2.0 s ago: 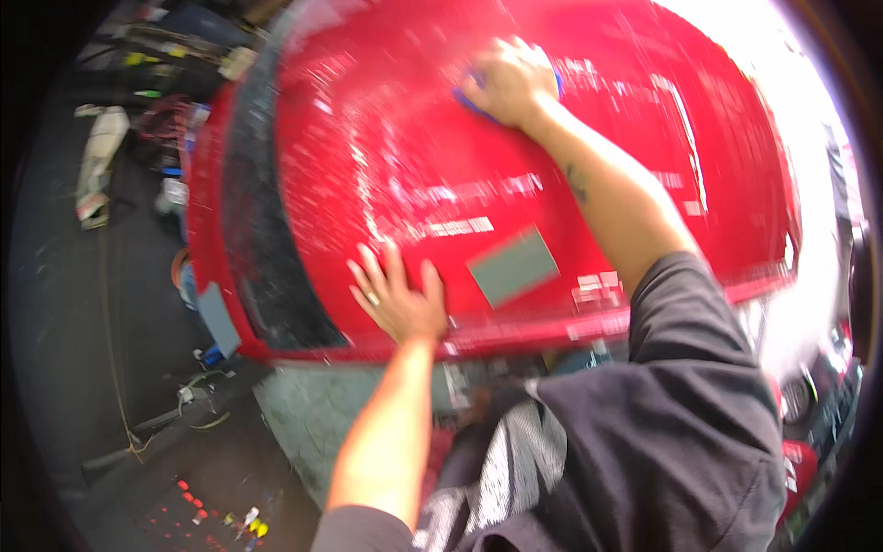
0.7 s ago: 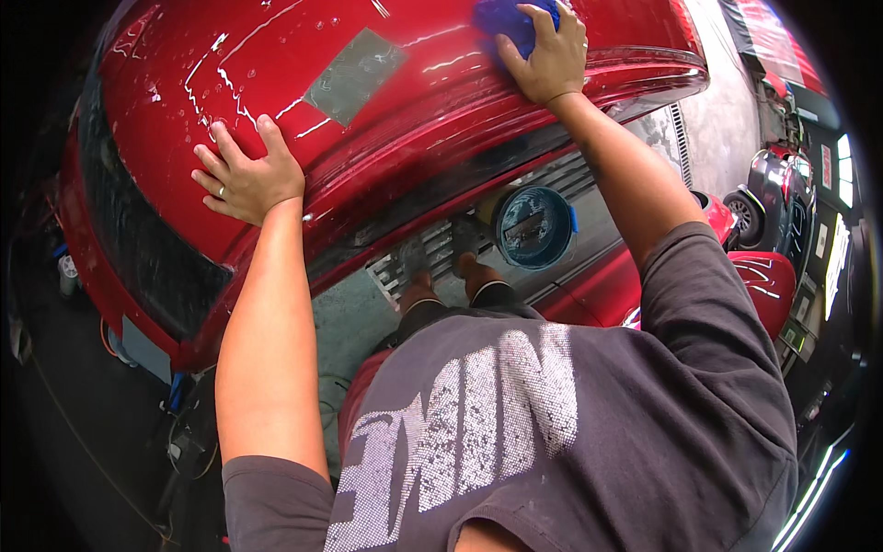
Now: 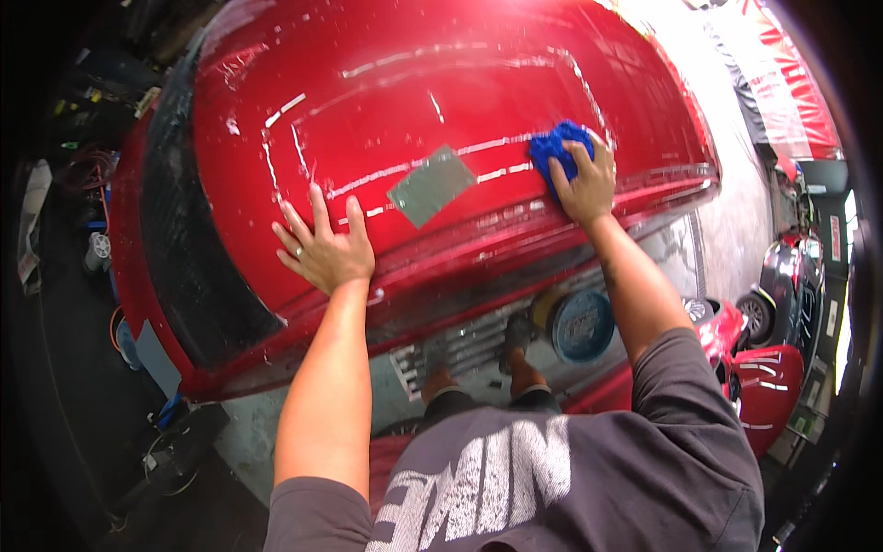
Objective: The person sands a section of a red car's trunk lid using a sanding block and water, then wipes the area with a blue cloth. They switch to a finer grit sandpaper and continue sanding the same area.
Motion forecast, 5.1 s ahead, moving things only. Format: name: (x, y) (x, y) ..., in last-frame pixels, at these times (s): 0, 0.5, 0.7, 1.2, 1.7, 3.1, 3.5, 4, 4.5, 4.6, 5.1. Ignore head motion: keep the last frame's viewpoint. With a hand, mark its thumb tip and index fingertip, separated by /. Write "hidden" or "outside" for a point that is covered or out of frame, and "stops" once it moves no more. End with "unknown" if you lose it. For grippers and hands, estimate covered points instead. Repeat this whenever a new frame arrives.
blue cloth: (560, 153) (524, 99) (539, 68) (634, 125) stops
gray-green sandpaper sheet: (432, 186) (432, 186) (432, 186) (432, 186) (480, 193) (431, 11) (449, 62) outside (526, 190) (508, 138) (440, 7)
left hand: (352, 201)/(309, 186) (342, 196)/(300, 192) (336, 197)/(298, 198) (343, 198)/(306, 197) (351, 197)/(309, 192) (358, 212)/(317, 203) stops
right hand: (553, 161)/(566, 142) (512, 96)/(525, 89) (519, 60)/(532, 57) (534, 145)/(527, 128) (466, 248)/(475, 187) (422, 35)/(437, 5) (439, 103)/(455, 56) (372, 5)/outside (510, 231)/(517, 167) (499, 183)/(507, 123) (436, 34)/(452, 4)

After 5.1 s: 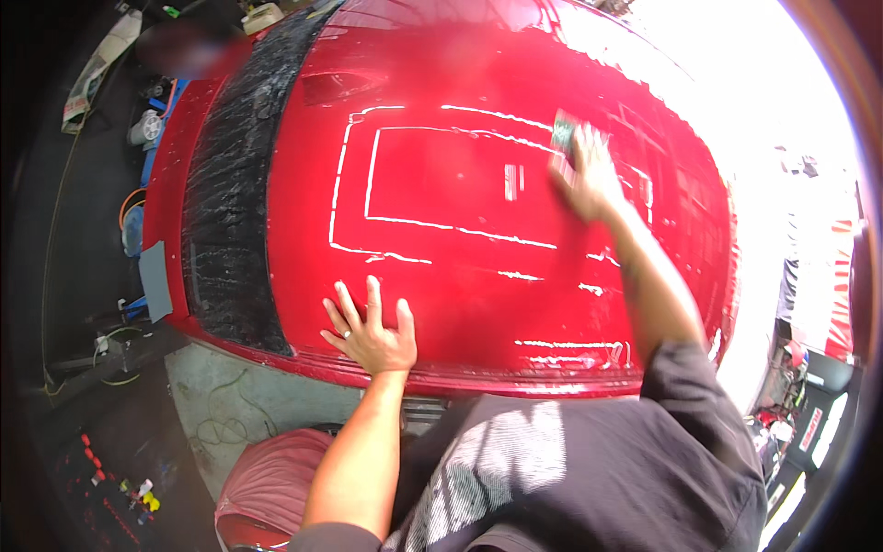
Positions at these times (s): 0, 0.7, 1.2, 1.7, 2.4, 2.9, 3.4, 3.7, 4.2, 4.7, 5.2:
gray-green sandpaper sheet: (570, 135) (576, 69) (587, 308) (589, 149) (609, 87) (607, 333) (474, 298) (556, 305) (544, 299) (528, 288) (562, 311)
left hand: (401, 305)/(370, 277) (397, 305)/(365, 279) (396, 301)/(365, 274) (394, 301)/(361, 275) (393, 305)/(360, 279) (394, 289)/(361, 264) (356, 325)/(348, 291) (352, 347)/(330, 313) (278, 366)/(278, 348) (445, 304)/(427, 267) (490, 298)/(475, 266)
right hand: (551, 165)/(582, 132) (559, 79)/(571, 70) (570, 335)/(597, 291) (583, 183)/(605, 150) (593, 99)/(616, 87) (593, 360)/(622, 333) (457, 361)/(490, 319) (492, 351)/(541, 324) (495, 355)/(534, 321) (519, 353)/(554, 325) (622, 374)/(620, 364)

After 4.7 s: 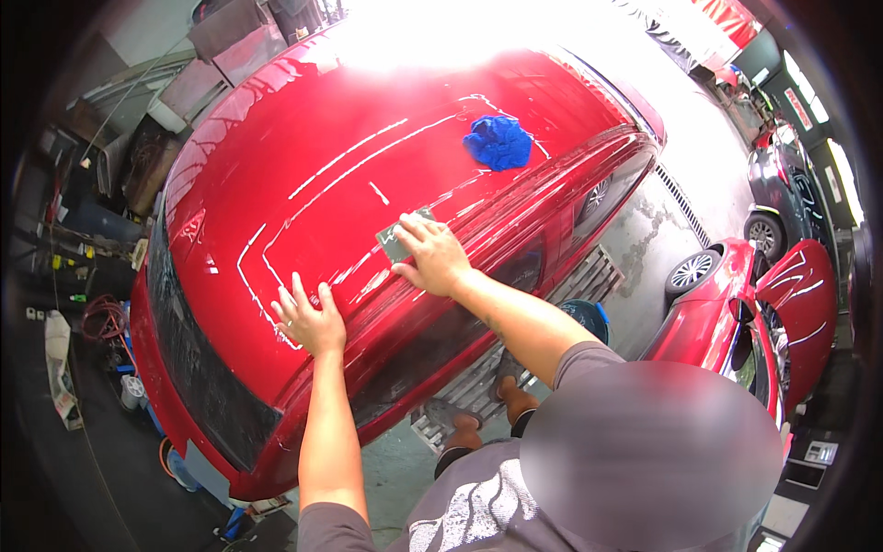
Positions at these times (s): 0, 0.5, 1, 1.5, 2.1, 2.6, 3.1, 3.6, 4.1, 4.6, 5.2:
gray-green sandpaper sheet: (406, 236) (435, 225) (538, 145) (524, 133) hidden hidden hidden hidden hidden hidden hidden
bunch of yellow and gray sandpaper pieces: hidden hidden hidden hidden hidden hidden hidden (562, 334) (573, 337) (577, 335) (582, 350)
left hand: (321, 288)/(292, 277) (346, 258)/(318, 250) (340, 263)/(313, 254) (327, 261)/(306, 251) (296, 258)/(278, 241) (301, 252)/(278, 235) (283, 251)/(263, 229) (291, 247)/(268, 231) (558, 334)/(557, 328) (565, 335)/(562, 335) (567, 344)/(570, 336)
right hand: (398, 270)/(398, 228) (478, 198)/(472, 195) (558, 146)/(562, 137) (583, 363)/(585, 359) (546, 335)/(547, 340) (527, 353)/(532, 356) (527, 346)/(529, 347) (565, 326)/(554, 329) (574, 336)/(561, 328) (590, 342)/(576, 325) (575, 349)/(583, 352)

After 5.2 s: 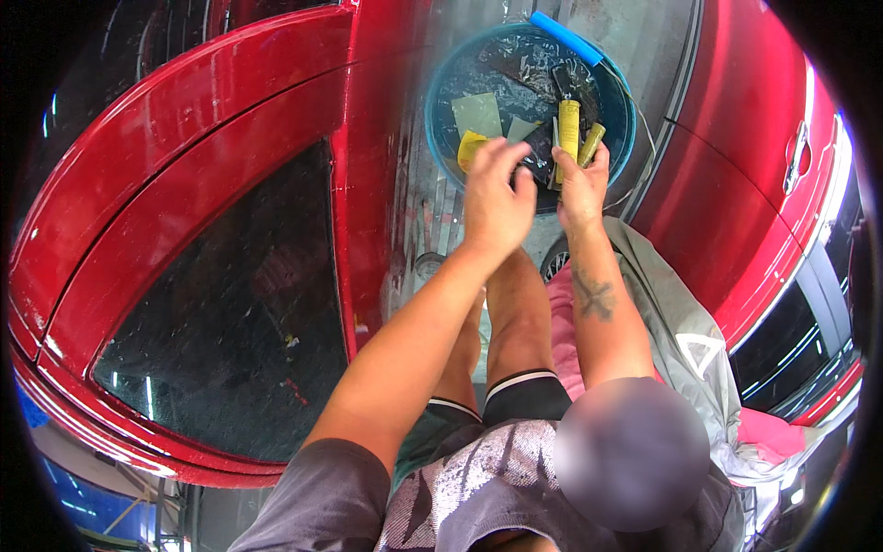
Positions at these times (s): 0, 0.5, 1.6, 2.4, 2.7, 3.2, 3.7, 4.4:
yellow-backed 3000-grit sandpaper sheet: hidden (513, 115) (529, 160) (479, 198) (443, 249) (458, 237) (509, 205) (586, 156)
left hand: (519, 168)/(516, 140) (493, 102)/(489, 87) (509, 143)/(501, 133) (441, 188)/(456, 175) (411, 234)/(421, 223) (440, 227)/(430, 217) (469, 243)/(456, 209) unknown
right hand: (554, 145)/(580, 130) (551, 148)/(602, 131) (534, 180)/(557, 162) (501, 212)/(519, 210) (477, 245)/(475, 223) (480, 227)/(484, 215) (539, 187)/(513, 169) (605, 164)/(617, 135)

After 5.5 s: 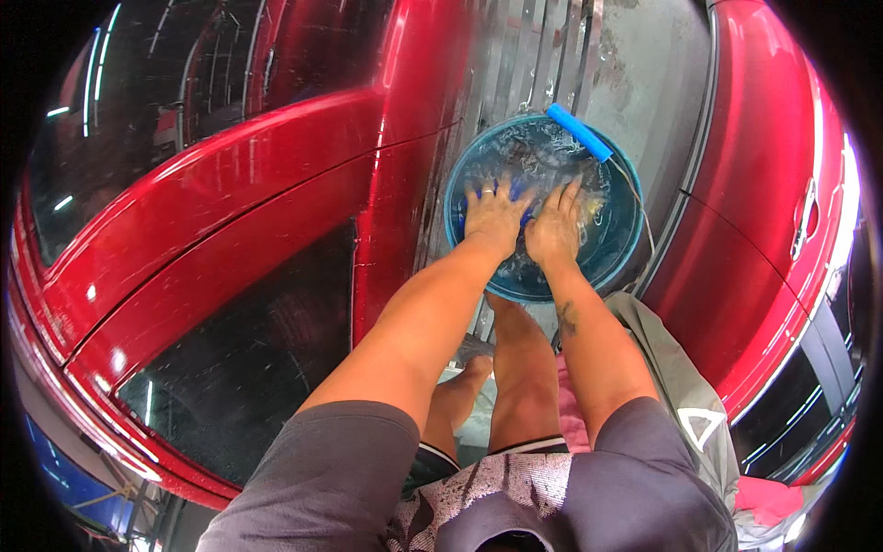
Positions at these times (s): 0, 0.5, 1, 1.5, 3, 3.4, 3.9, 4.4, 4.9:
blue cloth: (508, 201) (530, 203) (115, 479) (142, 459) (173, 475) stops
yellow-backed 3000-grit sandpaper sheet: (585, 207) (578, 241) (132, 416) (135, 495) (250, 496) (242, 491) (185, 461) stops
left hand: (511, 231)/(521, 196) (528, 227)/(507, 194) (130, 489)/(110, 489) (151, 463)/(140, 467) (254, 492)/(244, 494) (243, 488)/(235, 486) (178, 457)/(178, 452) (175, 453)/(174, 445) (179, 457)/(176, 445)
right hand: (539, 222)/(563, 186) (592, 231)/(594, 216) (148, 445)/(103, 355) (124, 501)/(119, 479) (190, 481)/(172, 475) (194, 481)/(174, 477) stops

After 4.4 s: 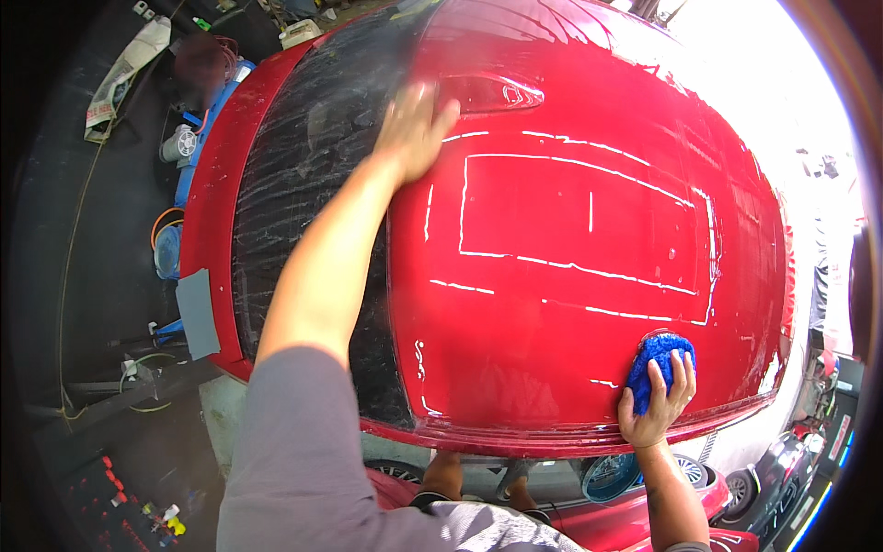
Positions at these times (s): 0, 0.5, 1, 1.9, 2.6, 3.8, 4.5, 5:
yellow-backed 3000-grit sandpaper sheet: (414, 101) (417, 109) (407, 177) (412, 165) (414, 176) (448, 400) (439, 401) (406, 222)
left hand: (451, 113)/(424, 89) (450, 127)/(424, 95) (456, 221)/(417, 166) (477, 214)/(426, 157) (474, 220)/(429, 166) (519, 384)/(449, 378) (510, 382)/(435, 374) (481, 264)/(422, 210)
right hand: (631, 391)/(652, 361) (631, 394)/(650, 365) (634, 389)/(654, 358) (636, 384)/(655, 354) (636, 383)/(655, 351) (631, 363)/(651, 335) (629, 366)/(650, 337) (636, 377)/(655, 347)

